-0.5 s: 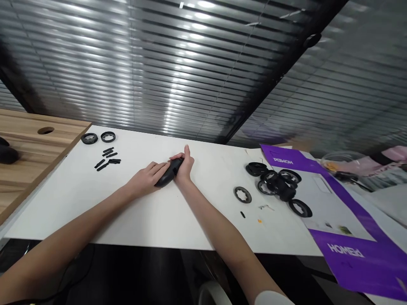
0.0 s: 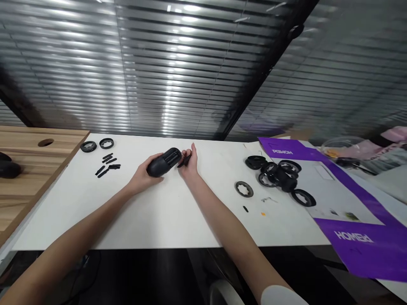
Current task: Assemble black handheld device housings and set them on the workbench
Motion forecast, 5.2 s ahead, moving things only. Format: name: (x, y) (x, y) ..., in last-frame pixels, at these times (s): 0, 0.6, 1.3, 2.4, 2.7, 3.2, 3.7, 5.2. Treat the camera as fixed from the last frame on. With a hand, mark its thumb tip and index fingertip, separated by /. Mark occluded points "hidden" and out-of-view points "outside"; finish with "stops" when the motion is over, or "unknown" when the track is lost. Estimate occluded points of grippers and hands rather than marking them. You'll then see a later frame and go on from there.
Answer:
black handheld device housing: (163, 163) (162, 162) (165, 165) (168, 171) (168, 170) (169, 169) (168, 169) (173, 173)
left hand: (163, 177)/(164, 155) (163, 179)/(162, 155) (164, 180)/(165, 157) (152, 177)/(172, 166) (152, 178)/(172, 165) (158, 180)/(168, 162) (161, 180)/(168, 161) (158, 185)/(172, 166)
right hand: (195, 139)/(190, 157) (200, 140)/(190, 157) (193, 141)/(190, 158) (192, 144)/(188, 159) (191, 147)/(188, 158) (191, 145)/(188, 158) (193, 141)/(188, 156) (188, 150)/(175, 162)

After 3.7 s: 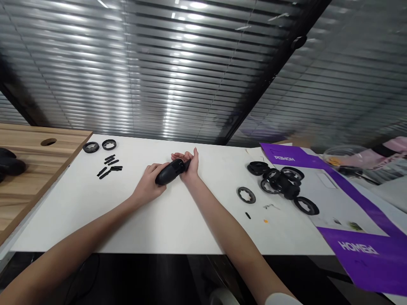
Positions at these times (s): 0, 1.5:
right hand: (195, 145)/(189, 160) (190, 154)/(177, 165)

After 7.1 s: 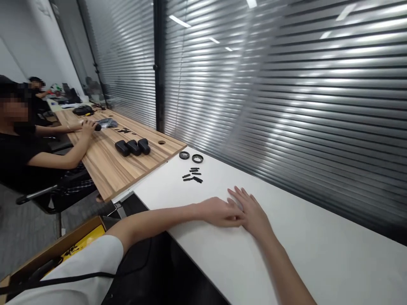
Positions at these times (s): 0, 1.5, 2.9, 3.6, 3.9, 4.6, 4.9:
black handheld device housing: (122, 148) (159, 153) (250, 200) (256, 207) (246, 191) (250, 199) (249, 197)
small black housing cover: hidden hidden hidden (276, 215) (306, 233) (287, 214) (282, 205)
left hand: (237, 222)/(232, 222) (161, 149)/(155, 139) (255, 214)/(252, 192) (255, 220)/(253, 194) (246, 196)/(239, 183) (253, 208)/(244, 190) (252, 205)/(242, 189)

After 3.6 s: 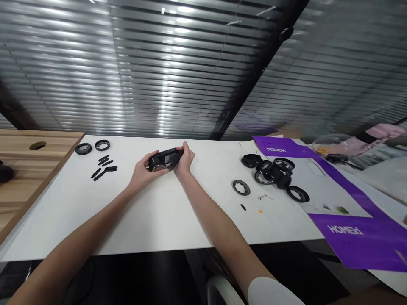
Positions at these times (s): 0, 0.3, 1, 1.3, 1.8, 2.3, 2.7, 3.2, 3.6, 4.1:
black handheld device housing: (163, 160) (152, 153) (157, 158) (155, 157) (155, 156) (159, 160) (160, 163) (162, 155) (157, 155) (165, 165)
small black housing cover: (176, 157) (191, 158) (181, 153) (176, 148) (167, 150) hidden hidden hidden hidden hidden
left hand: (166, 171)/(159, 152) (154, 157)/(148, 148) (162, 163)/(154, 152) (160, 161)/(152, 151) (156, 158)/(151, 151) (162, 168)/(157, 152) (166, 175)/(159, 153) (165, 167)/(155, 147) (160, 162)/(156, 156) (154, 170)/(165, 161)
right hand: (187, 140)/(180, 151) (199, 142)/(193, 152) (190, 138)/(185, 149) (180, 140)/(179, 145) (171, 140)/(175, 147) unknown

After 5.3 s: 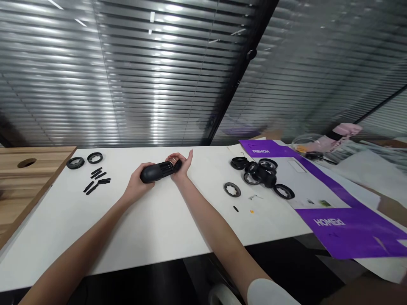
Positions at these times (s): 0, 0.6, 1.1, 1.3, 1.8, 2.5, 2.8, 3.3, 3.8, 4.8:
black handheld device housing: (156, 172) (157, 173) (157, 173) (158, 173) (154, 171) (151, 170) (151, 170) (151, 170) (149, 171) (143, 172)
small black housing cover: (177, 165) (174, 167) (171, 169) (172, 169) (166, 162) (161, 163) hidden hidden hidden hidden
left hand: (153, 181)/(154, 166) (152, 181)/(154, 167) (153, 182)/(155, 168) (153, 182)/(155, 168) (152, 180)/(152, 165) (152, 179)/(150, 164) (153, 179)/(150, 165) (153, 179)/(151, 164) (152, 178)/(151, 165) (150, 178)/(145, 161)
right hand: (193, 148)/(174, 157) (192, 147)/(171, 157) (186, 146)/(173, 155) (188, 147)/(173, 156) (170, 149)/(166, 156) (156, 157)/(157, 158) (156, 157)/(156, 159) (159, 154)/(157, 157) (156, 156)/(152, 165) (134, 177)/(143, 165)

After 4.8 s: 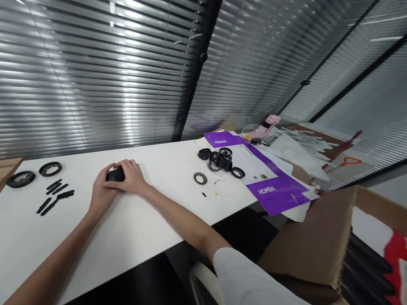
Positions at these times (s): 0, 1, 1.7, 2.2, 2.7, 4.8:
black plastic bezel ring: (225, 152) (225, 152) (226, 152) (226, 144) (171, 142) (113, 162)
left hand: (123, 181)/(116, 164) (129, 172)/(118, 170) (123, 167)/(117, 168) (123, 166)/(117, 169) (124, 165)/(116, 167) (112, 159)/(117, 163)
right hand: (105, 182)/(115, 168) (152, 142)/(151, 143) (229, 157)/(223, 157) (224, 152)/(224, 151) (173, 145)/(179, 145) unknown

